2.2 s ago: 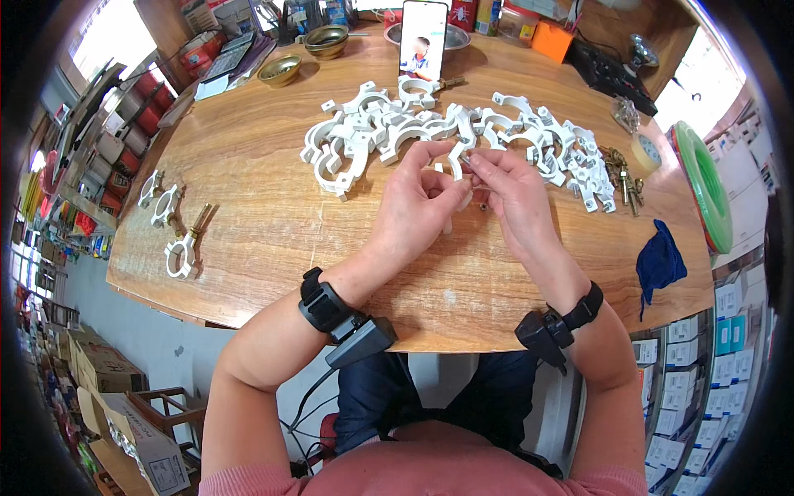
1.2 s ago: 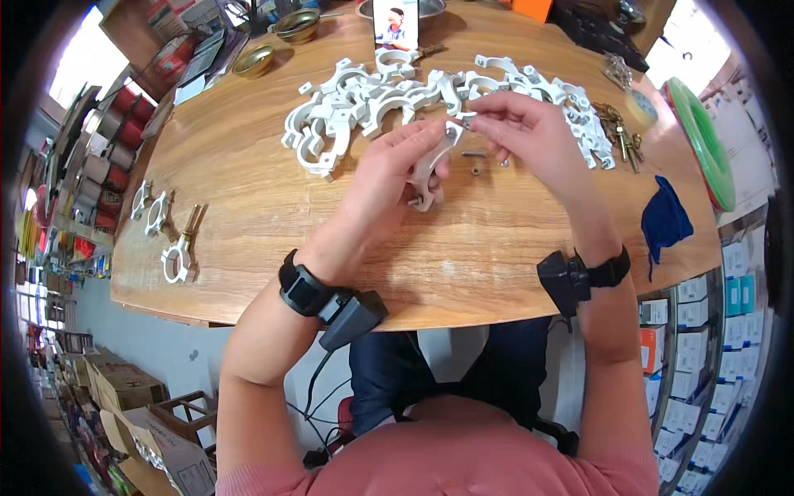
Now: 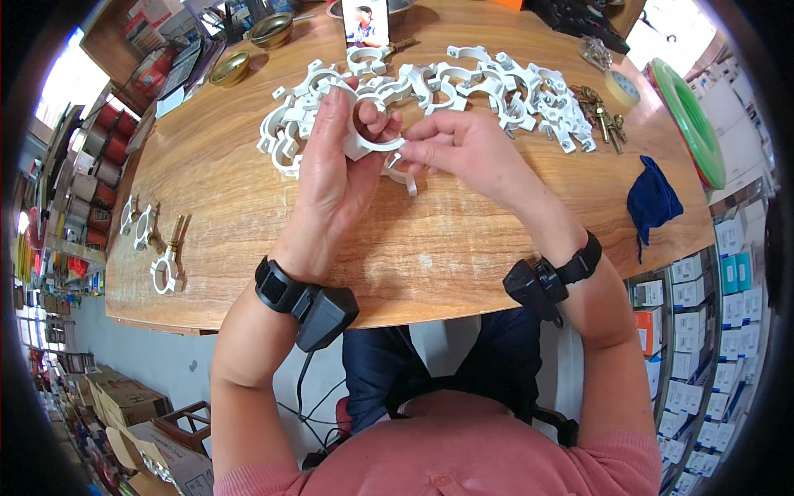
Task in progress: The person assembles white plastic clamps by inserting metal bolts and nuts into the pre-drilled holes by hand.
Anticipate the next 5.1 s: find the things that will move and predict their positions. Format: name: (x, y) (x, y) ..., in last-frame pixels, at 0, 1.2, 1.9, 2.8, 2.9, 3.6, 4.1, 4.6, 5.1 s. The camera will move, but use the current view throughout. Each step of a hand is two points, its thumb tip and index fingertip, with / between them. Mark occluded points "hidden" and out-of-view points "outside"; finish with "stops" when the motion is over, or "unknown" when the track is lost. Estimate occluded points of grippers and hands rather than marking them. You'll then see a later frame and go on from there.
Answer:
white plastic clamp half with hexagonal socket: (359, 140) (413, 128) (410, 132) (416, 122) (414, 121) (417, 122) (414, 121) (426, 120) (417, 126)
left hand: (334, 92)/(357, 81) (417, 137)/(400, 85) (414, 142)/(402, 103) (428, 142)/(411, 102) (425, 139)/(412, 101) (429, 142)/(413, 108) (427, 138)/(408, 109) (436, 138)/(416, 106) (429, 139)/(410, 108)
right hand: (404, 151)/(403, 148) (431, 120)/(423, 122) (429, 113)/(429, 105) (459, 88)/(447, 86) (465, 84)/(450, 81) (454, 93)/(444, 103) (466, 84)/(447, 85) (449, 100)/(438, 104) (471, 82)/(446, 88)

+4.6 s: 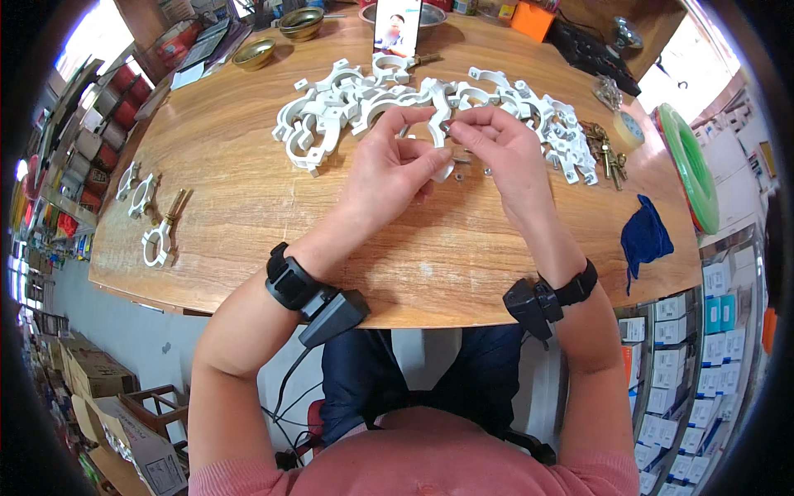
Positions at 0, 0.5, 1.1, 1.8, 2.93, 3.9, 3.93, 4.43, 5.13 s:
white plastic clamp half with hexagonal socket: (438, 134) (429, 138) (423, 136) (423, 136) (423, 136) (425, 133) (425, 132) (424, 144) (414, 168)
left hand: (446, 152)/(430, 119) (438, 152)/(424, 120) (434, 151)/(418, 120) (433, 152)/(417, 119) (434, 151)/(417, 121) (434, 146)/(418, 113) (435, 145)/(419, 112) (432, 153)/(416, 123) (421, 143)/(436, 138)
right hand: (463, 117)/(451, 120) (487, 103)/(461, 105) (486, 105)/(463, 106) (481, 104)/(459, 109) (441, 127)/(430, 134) (440, 127)/(439, 123) (441, 128)/(438, 126) (448, 139)/(449, 131) (473, 144)/(476, 137)

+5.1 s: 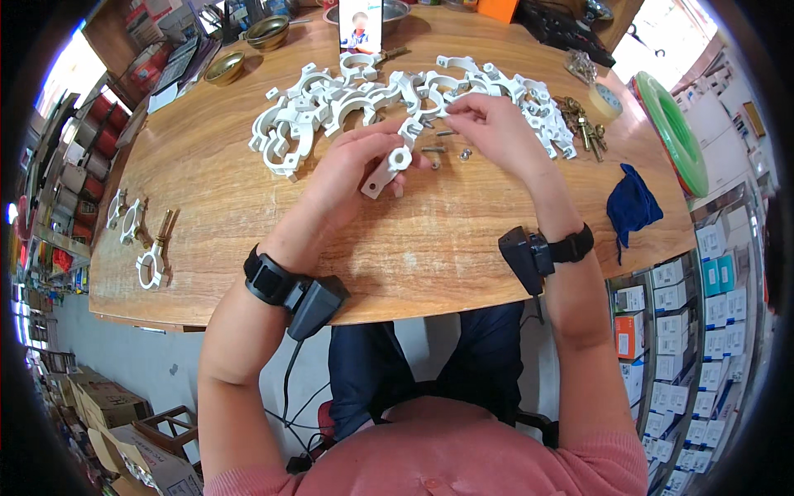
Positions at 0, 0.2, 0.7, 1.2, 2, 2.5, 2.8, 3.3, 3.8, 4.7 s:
white plastic clamp half with hexagonal socket: (396, 160) (389, 155) (373, 168) (292, 123) (280, 122) (297, 125) (295, 122) (337, 133) (361, 130) (368, 170)
plain white plastic clamp half: (351, 100) (351, 100) (351, 100) (351, 100) (351, 100) (351, 100) (349, 98) (369, 70) (403, 105) (403, 129)
short silver bolt: (445, 133) (438, 130) (418, 122) (465, 151) (386, 166) stops
left hand: (400, 135)/(414, 128) (391, 126)/(415, 119) (382, 118)/(402, 112) (268, 79)/(309, 63) (250, 87)/(289, 72) (278, 82)/(301, 84) (273, 80)/(302, 80) (323, 81)/(343, 81) (372, 122)/(385, 91) (373, 129)/(396, 110)
right hand: (453, 130)/(456, 124) (421, 127)/(411, 118) (430, 127)/(426, 121) (474, 152)/(474, 145) (415, 125)/(426, 117) (382, 107)/(390, 93) (373, 102)/(385, 91) (400, 105)/(421, 100) (419, 153)/(425, 115) (405, 178)/(420, 156)

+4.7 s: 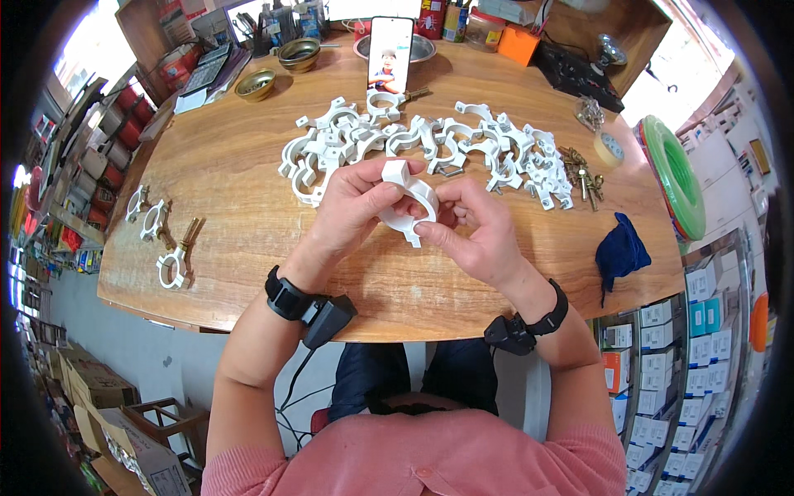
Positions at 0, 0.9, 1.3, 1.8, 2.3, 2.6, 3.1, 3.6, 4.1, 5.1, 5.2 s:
white plastic clamp half with hexagonal socket: (390, 217) (380, 213) (362, 193) (380, 212) (396, 218) (405, 214) (417, 200) (440, 216) (408, 217) (423, 240) (423, 239)
plain white plastic clamp half: (424, 193) (413, 190) (399, 171) (417, 193) (434, 209) (441, 211) (432, 181) (427, 216) (398, 216) (399, 233) (399, 233)
short silver bolt: (444, 195) (444, 195) (444, 195) (449, 173) (433, 179) (431, 180) (425, 184) (440, 190) (418, 179) (433, 210) (434, 209)
small silver hex nut: hidden hidden hidden hidden hidden hidden (478, 192) (475, 195) (473, 197) (437, 210) (437, 210)
left hand: (397, 184)/(417, 166) (389, 183)/(406, 167) (357, 146)/(384, 140) (378, 172)/(403, 165) (401, 187)/(418, 169) (418, 196)/(424, 174) (428, 206)/(436, 170) (420, 188)/(428, 183) (404, 171)/(412, 179) (418, 194)/(421, 209) (418, 195)/(423, 210)
right hand: (420, 228)/(434, 209) (446, 194)/(445, 179) (462, 183)/(462, 175) (461, 188)/(460, 178) (444, 191)/(438, 172) (437, 189)/(435, 176) (435, 187)/(443, 170) (455, 174)/(452, 161) (483, 195)/(480, 187) (444, 212)/(437, 196) (444, 212)/(437, 197)

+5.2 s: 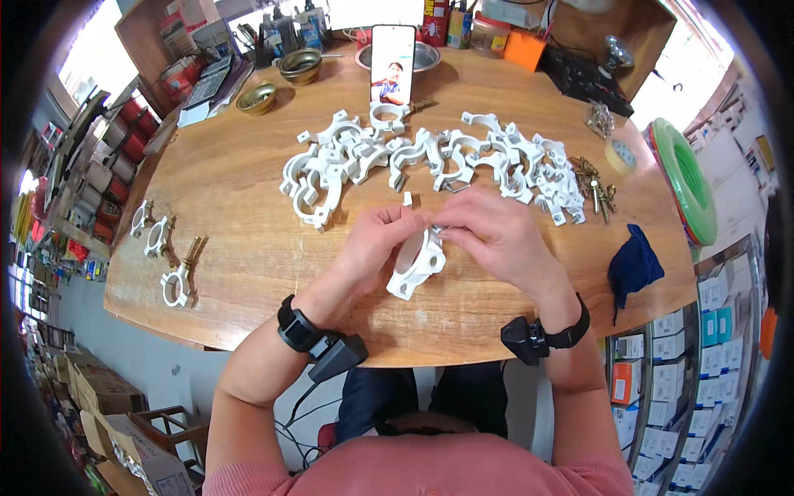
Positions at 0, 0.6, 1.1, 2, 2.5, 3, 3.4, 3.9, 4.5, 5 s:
white plastic clamp half with hexagonal socket: (428, 260) (426, 265) (430, 274) (413, 252) (413, 264) (429, 258) (427, 256) (430, 243) (419, 252) (408, 230)
short silver bolt: (438, 231) (440, 237) (444, 242) (439, 226) (436, 241) (439, 239) (439, 229) (446, 225) (436, 230) (429, 200)
small silver hex nut: (442, 231) (444, 236) (448, 242) (442, 225) (440, 240) (445, 235) (444, 226) (449, 222) (439, 228) (502, 305)
left hand: (422, 214)/(427, 229) (430, 222)/(432, 237) (432, 229)/(432, 239) (424, 210)/(441, 223) (427, 225)/(433, 241) (430, 225)/(434, 238) (431, 214)/(436, 231) (431, 213)/(444, 221) (423, 215)/(433, 224) (411, 195)/(422, 200)
right hand: (449, 234)/(441, 218) (456, 242)/(447, 227) (454, 251)/(452, 234) (454, 233)/(447, 220) (449, 250)/(437, 236) (449, 241)/(439, 226) (455, 236)/(451, 222) (457, 240)/(459, 224) (455, 243)/(451, 225) (459, 212)/(459, 196)

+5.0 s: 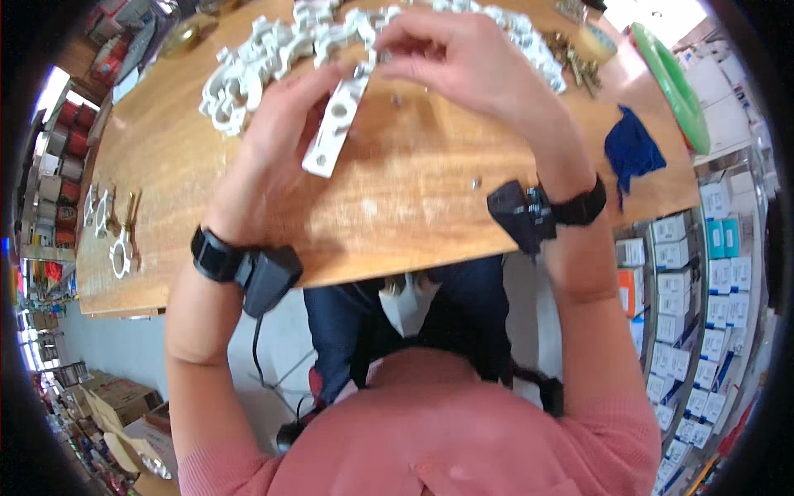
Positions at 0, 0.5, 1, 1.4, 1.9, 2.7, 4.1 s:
white plastic clamp half with hexagonal socket: (339, 112) (316, 97) (322, 125) (411, 384) (425, 313) (397, 220) (379, 128)
plain white plastic clamp half: hidden (342, 95) (347, 118) hidden hidden hidden hidden
short silver bolt: (360, 71) (340, 52) (354, 74) hidden hidden (441, 154) (394, 70)
small silver hex nut: (475, 184) hidden hidden hidden hidden (471, 193) (452, 111)
wooden desk drawer: hidden hidden hidden (384, 277) (370, 272) (433, 274) hidden
left hand: (332, 67)/(352, 75) (322, 50)/(344, 56) (336, 66)/(361, 79) (439, 358)/(438, 350) (440, 293)/(428, 283) (420, 140)/(439, 162) (371, 67)/(397, 82)
right hand: (392, 67)/(390, 50) (472, 261)/(454, 223) (462, 263)/(501, 246) (459, 263)/(488, 249) (463, 221)/(490, 218) (482, 200)/(483, 188) (464, 294)/(468, 274)

